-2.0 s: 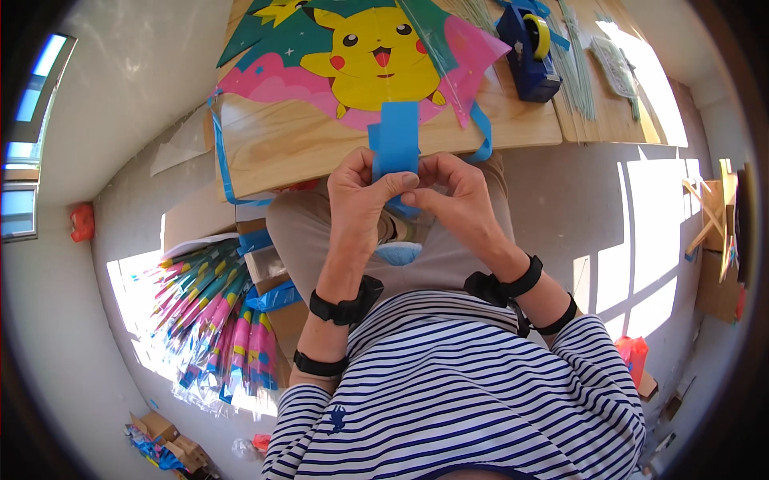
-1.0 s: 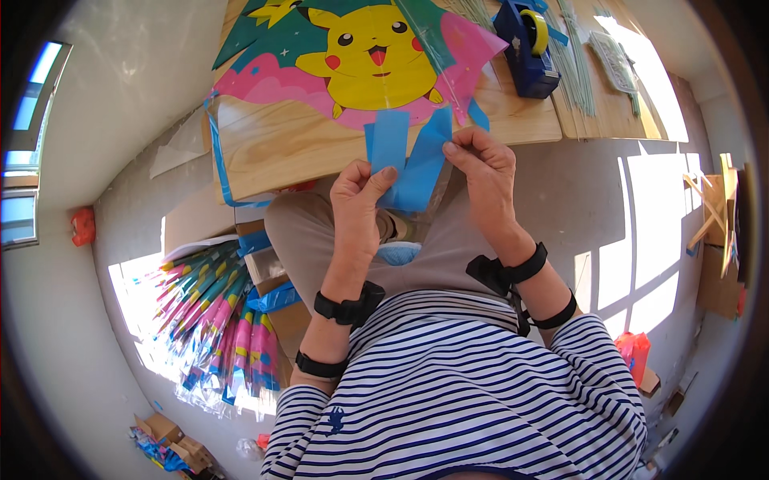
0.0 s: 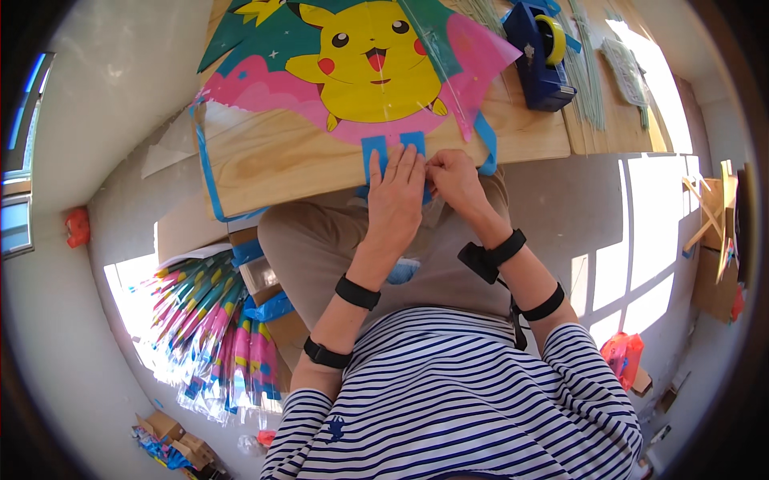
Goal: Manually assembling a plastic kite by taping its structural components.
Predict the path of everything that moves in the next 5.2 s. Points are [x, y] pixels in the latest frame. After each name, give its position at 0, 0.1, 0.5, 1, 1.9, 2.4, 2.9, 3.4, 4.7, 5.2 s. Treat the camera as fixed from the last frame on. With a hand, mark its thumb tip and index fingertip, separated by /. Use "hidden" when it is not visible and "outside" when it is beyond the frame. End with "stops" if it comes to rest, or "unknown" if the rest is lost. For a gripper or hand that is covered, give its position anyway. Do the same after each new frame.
piece of clear tape: hidden hidden hidden hidden hidden hidden [556, 92] [556, 126] [557, 131] [459, 90]
right hand: [424, 166]/[427, 174] [424, 168]/[427, 175] [424, 190]/[427, 193] [426, 189]/[429, 193] [495, 138]/[500, 133] [561, 74]/[561, 83] [559, 98]/[557, 99] [570, 117]/[557, 116] [554, 126]/[553, 129] [432, 113]/[430, 110]

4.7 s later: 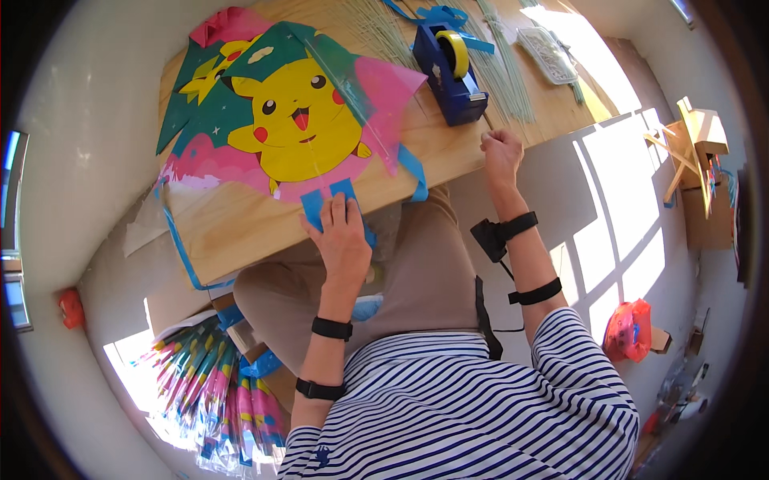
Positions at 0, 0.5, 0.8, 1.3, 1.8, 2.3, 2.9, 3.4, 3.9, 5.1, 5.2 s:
piece of clear tape: [487, 137] [379, 128] [303, 130] [309, 135] [310, 135] [310, 134] [312, 145] hidden hidden hidden hidden
left hand: [352, 224]/[349, 201] [358, 228]/[351, 204] [361, 230]/[354, 203] [364, 226]/[352, 204] [363, 229]/[354, 202] [365, 230]/[354, 202] [366, 228]/[355, 202] [366, 229]/[354, 203] [367, 231]/[353, 203] [361, 234]/[348, 203] [360, 234]/[348, 204]
right hand: [482, 133]/[483, 135] [356, 157]/[353, 155] [333, 168]/[331, 171] [333, 173]/[331, 174] [335, 172]/[332, 172] [336, 169]/[333, 166] [324, 154]/[325, 147] [337, 173]/[342, 164] [344, 142]/[353, 135] [479, 106]/[477, 110] [479, 106]/[477, 110]

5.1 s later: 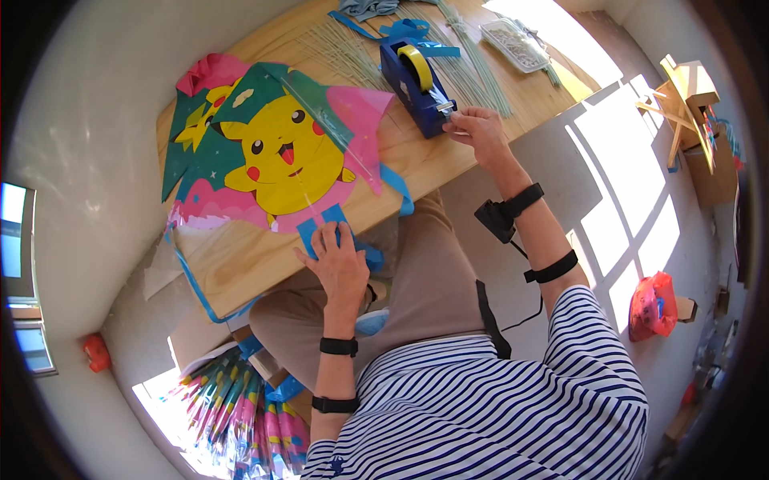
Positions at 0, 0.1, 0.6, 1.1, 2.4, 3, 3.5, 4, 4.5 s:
piece of clear tape: [446, 113] [446, 114] [447, 127] [457, 143] [341, 169] [314, 191] stops
right hand: [452, 112]/[452, 117] [452, 112]/[451, 117] [460, 122]/[454, 127] [462, 130]/[452, 133] [350, 167]/[353, 167] [337, 190]/[335, 191] stops

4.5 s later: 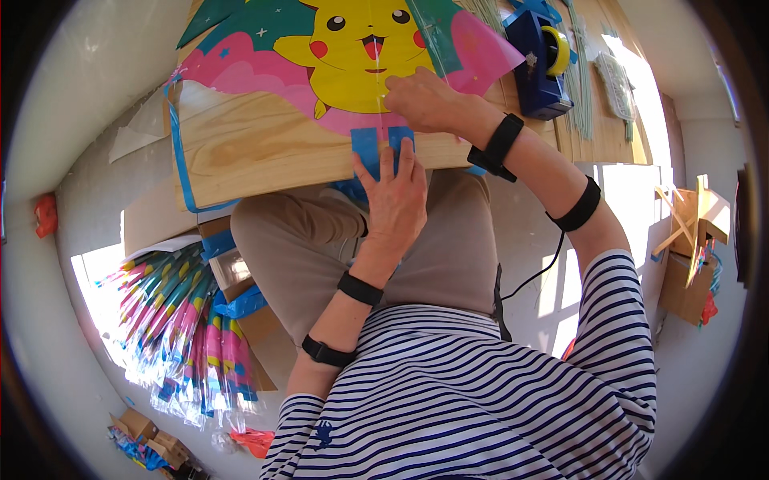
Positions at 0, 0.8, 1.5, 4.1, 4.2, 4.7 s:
Pikachu plastic kite: [363, 56] [363, 56] [363, 56] [357, 82] stops
left hand: [414, 188]/[411, 157] [415, 188]/[412, 159] [416, 190]/[413, 156] [396, 220]/[371, 176] [400, 224]/[375, 183] [399, 228]/[377, 192]
right hand: [407, 108]/[403, 107] [408, 90]/[404, 85] [406, 123]/[416, 117] [390, 61]/[401, 60] [382, 53]/[390, 52] [382, 42]/[386, 40]

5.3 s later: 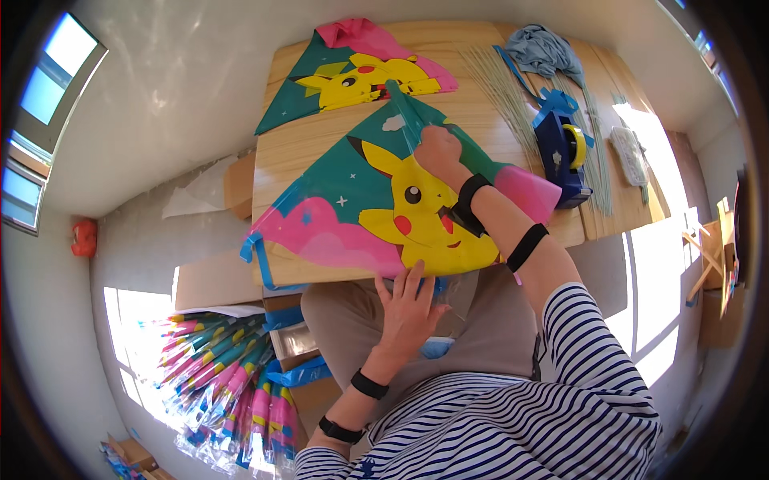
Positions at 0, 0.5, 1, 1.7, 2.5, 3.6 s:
Pikachu plastic kite: [411, 202] [308, 272] [420, 345] [414, 370] [419, 388] [421, 428]
left hand: [444, 306]/[429, 277] [136, 251]/[52, 155] [93, 356]/[45, 308] [165, 454]/[122, 388] [190, 465]/[112, 438] outside
right hand: [419, 146]/[424, 143] [347, 291]/[352, 284] [480, 323]/[480, 302] [476, 330]/[488, 330] [486, 337]/[495, 339] [444, 406]/[449, 417]

